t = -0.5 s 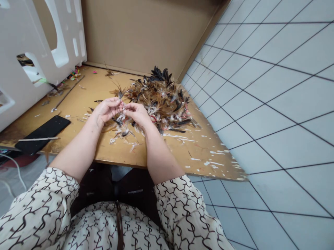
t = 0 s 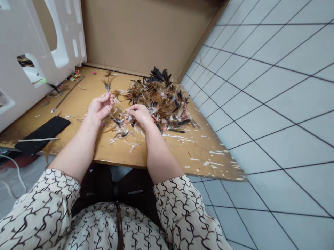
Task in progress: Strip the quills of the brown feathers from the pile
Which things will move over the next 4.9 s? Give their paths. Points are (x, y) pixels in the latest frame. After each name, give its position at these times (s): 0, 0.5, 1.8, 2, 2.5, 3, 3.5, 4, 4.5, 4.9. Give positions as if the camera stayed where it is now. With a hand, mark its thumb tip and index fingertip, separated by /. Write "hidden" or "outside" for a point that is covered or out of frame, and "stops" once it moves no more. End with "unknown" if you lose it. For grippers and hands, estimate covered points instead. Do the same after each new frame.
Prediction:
small brown feather tuft: (109, 87) (111, 88) (118, 95) (116, 93) (123, 99) (121, 97) (127, 102) stops
left hand: (111, 94)/(109, 94) (112, 96)/(111, 95) (118, 102)/(117, 102) (116, 100)/(114, 100) (121, 106)/(120, 105) (120, 105)/(118, 104) (127, 108)/(124, 107) (125, 110)/(125, 106) (126, 108)/(124, 104) (124, 105)/(122, 104)
right hand: (127, 112)/(128, 112) (123, 111)/(123, 105) (128, 103)/(130, 106) (129, 106)/(130, 108) (124, 108)/(122, 104) (127, 106)/(127, 107) (129, 108)/(128, 109) (127, 106)/(128, 108) (125, 106)/(126, 109) (123, 108)/(124, 112)

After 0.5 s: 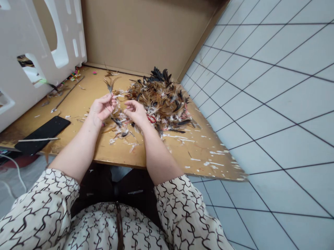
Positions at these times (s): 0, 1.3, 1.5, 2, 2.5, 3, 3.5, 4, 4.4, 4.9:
small brown feather tuft: (111, 88) (118, 95) (116, 93) (123, 99) (121, 97) (127, 102) (128, 103) (127, 102) (126, 102) (124, 105)
left hand: (112, 96)/(111, 95) (118, 102)/(117, 102) (116, 100)/(114, 100) (121, 106)/(120, 105) (120, 105)/(118, 104) (127, 108)/(124, 107) (125, 110)/(125, 106) (126, 108)/(124, 104) (124, 105)/(122, 104) (127, 108)/(122, 106)
right hand: (123, 111)/(123, 105) (128, 103)/(130, 106) (129, 106)/(130, 108) (123, 108)/(122, 104) (127, 106)/(127, 107) (129, 108)/(128, 109) (127, 106)/(128, 108) (125, 106)/(126, 109) stops

